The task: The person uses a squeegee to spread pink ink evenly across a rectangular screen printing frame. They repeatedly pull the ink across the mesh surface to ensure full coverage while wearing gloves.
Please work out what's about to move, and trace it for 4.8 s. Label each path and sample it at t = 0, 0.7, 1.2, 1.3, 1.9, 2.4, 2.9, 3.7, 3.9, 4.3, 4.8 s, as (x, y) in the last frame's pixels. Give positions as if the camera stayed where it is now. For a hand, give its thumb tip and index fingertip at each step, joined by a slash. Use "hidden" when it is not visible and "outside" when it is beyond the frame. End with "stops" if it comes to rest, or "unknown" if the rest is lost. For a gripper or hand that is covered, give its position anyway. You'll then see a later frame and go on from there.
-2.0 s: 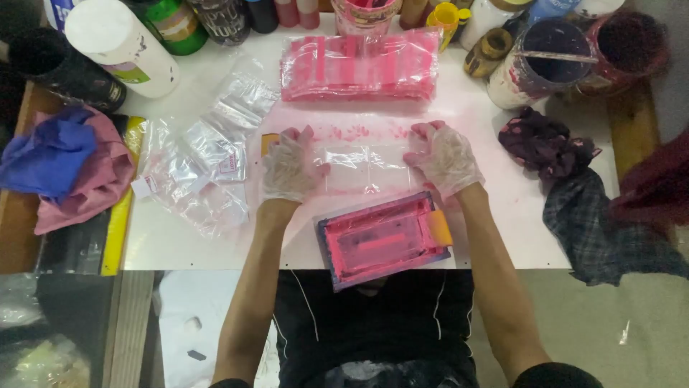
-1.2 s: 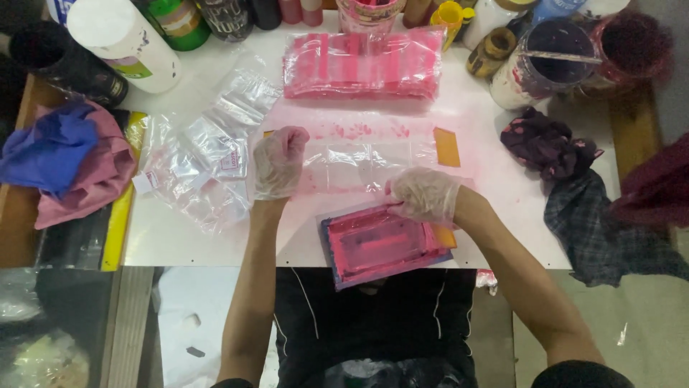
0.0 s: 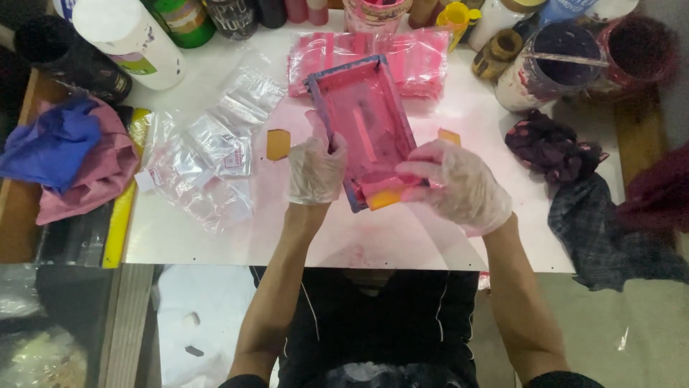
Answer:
pink-inked screen printing frame: (363, 131) (417, 116) (463, 122) (445, 143) (435, 163) (462, 156) (487, 123) (435, 161) stops
small orange squeegee: (383, 194) (457, 165) (536, 113) (491, 121) (470, 126) (499, 112) (533, 78) (468, 114) (466, 116) (462, 121) (460, 124)
left hand: (333, 135)/(312, 112) (389, 128)/(376, 121) (437, 118)/(423, 133) (414, 139)/(405, 140) (407, 158)/(399, 171) (432, 147)/(412, 156) (471, 115)/(438, 124) (412, 161)/(396, 166) (415, 161)/(399, 165) (412, 162)/(397, 167) (382, 121)/(388, 138)
right hand: (402, 180)/(404, 167) (447, 159)/(450, 156) (504, 104)/(496, 100) (476, 120)/(475, 118) (457, 136)/(457, 131) (488, 122)/(494, 117) (521, 82)/(529, 80) (460, 127)/(457, 132) (459, 128)/(458, 130) (454, 129)/(458, 126) (452, 130)/(457, 127)

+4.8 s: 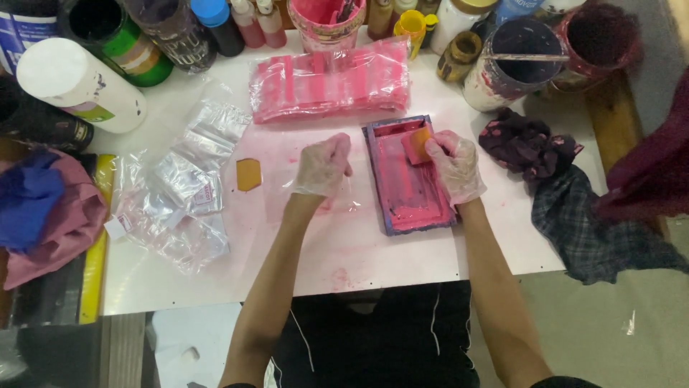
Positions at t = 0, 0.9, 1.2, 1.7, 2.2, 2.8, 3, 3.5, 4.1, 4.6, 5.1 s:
small orange squeegee: (418, 145) (421, 149) (421, 151) (419, 157) (419, 157) (401, 137) (400, 151) (406, 215) (396, 149) (406, 199) (397, 151)
left hand: (348, 143)/(357, 159) (374, 173)/(372, 148) (378, 172)/(373, 143) (381, 175)/(373, 136) (395, 208)/(379, 143) (393, 218)/(378, 140) stops
right hand: (423, 142)/(428, 137) (426, 148)/(428, 144) (428, 150)/(429, 146) (430, 155)/(427, 154) (427, 153)/(426, 154) (405, 141)/(410, 135) (408, 160)/(410, 159) (412, 223)/(407, 211) (401, 156)/(407, 156) (416, 203)/(416, 203) (409, 181)/(408, 182)

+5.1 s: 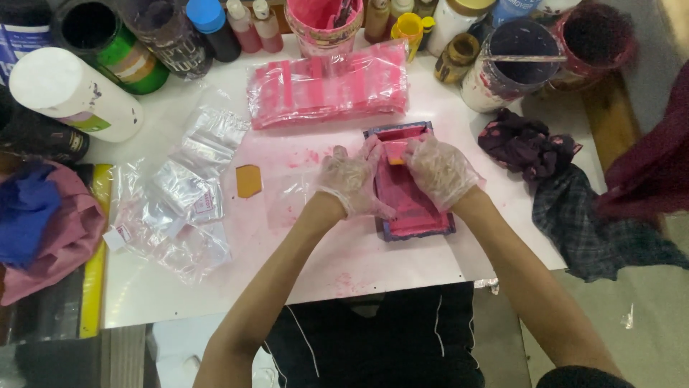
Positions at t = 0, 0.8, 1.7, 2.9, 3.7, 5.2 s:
small orange squeegee: (397, 155) (395, 140) (396, 144) (404, 201) (401, 195) (395, 148)
right hand: (410, 185)/(409, 186) (411, 177)/(408, 173) (406, 177)/(408, 175) (412, 208)/(411, 206) (407, 207)/(410, 204) (395, 166)/(393, 161)

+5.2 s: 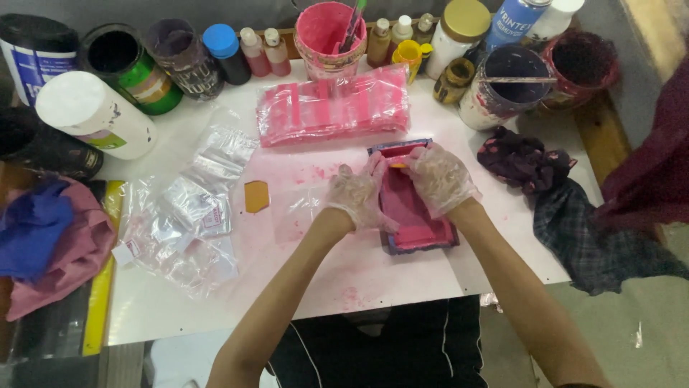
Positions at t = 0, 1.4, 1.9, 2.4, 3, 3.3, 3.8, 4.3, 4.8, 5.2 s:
small orange squeegee: (398, 165) (413, 227) (403, 163) (413, 232) (398, 165) (411, 224) (399, 162) (411, 230) (402, 175) (402, 185)
right hand: (399, 182)/(397, 177) (418, 232)/(423, 231) (398, 180)/(405, 182) (418, 237)/(423, 239) (394, 181)/(393, 174) (421, 236)/(415, 224) (398, 170)/(404, 167) (419, 234)/(417, 225) (398, 180)/(403, 173) (399, 198)/(403, 190)

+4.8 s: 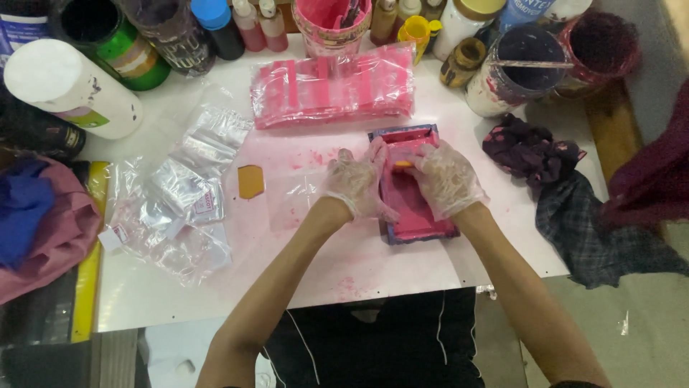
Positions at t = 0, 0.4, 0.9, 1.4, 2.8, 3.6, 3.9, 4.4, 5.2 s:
pink-inked screen printing frame: (413, 184) (413, 185) (413, 185) (413, 182) (419, 180) (416, 182) (416, 183) (438, 174) (487, 162)
small orange squeegee: (404, 164) (405, 176) (415, 218) (405, 156) (427, 129) stops
left hand: (401, 227)/(383, 147) (400, 225)/(384, 147) (400, 226)/(384, 147) (400, 222)/(383, 144) (398, 214)/(374, 135) (383, 209)/(380, 158) (379, 210)/(375, 166) (377, 209)/(374, 165) (397, 203)/(386, 193)
right hand: (399, 168)/(404, 161) (399, 186)/(403, 177) (414, 228)/(415, 215) (389, 172)/(392, 161) (449, 117)/(449, 111) (430, 178)/(443, 166) (438, 174)/(442, 165) (451, 169)/(452, 162) (519, 165)/(516, 146)

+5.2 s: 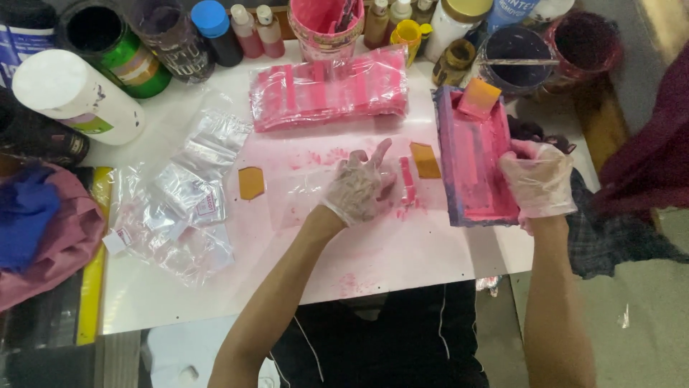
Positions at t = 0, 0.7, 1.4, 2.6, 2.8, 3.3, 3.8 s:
pink-inked screen printing frame: (478, 156) (451, 164) (369, 190) stops
small orange squeegee: (479, 98) (479, 98) (479, 98) (479, 98) (479, 98) (339, 141) (337, 147)
left hand: (393, 200)/(381, 190) (364, 150)/(370, 122) (339, 146)/(331, 152) (338, 146)/(324, 155) (331, 153)/(323, 138) (348, 226)/(334, 155) (347, 225)/(332, 155)
right hand: (509, 158)/(505, 141) (481, 159)/(479, 146) (397, 182)/(399, 175) (387, 178)/(397, 177) (396, 150)/(398, 142) (364, 140)/(357, 132) (369, 159)/(369, 152)

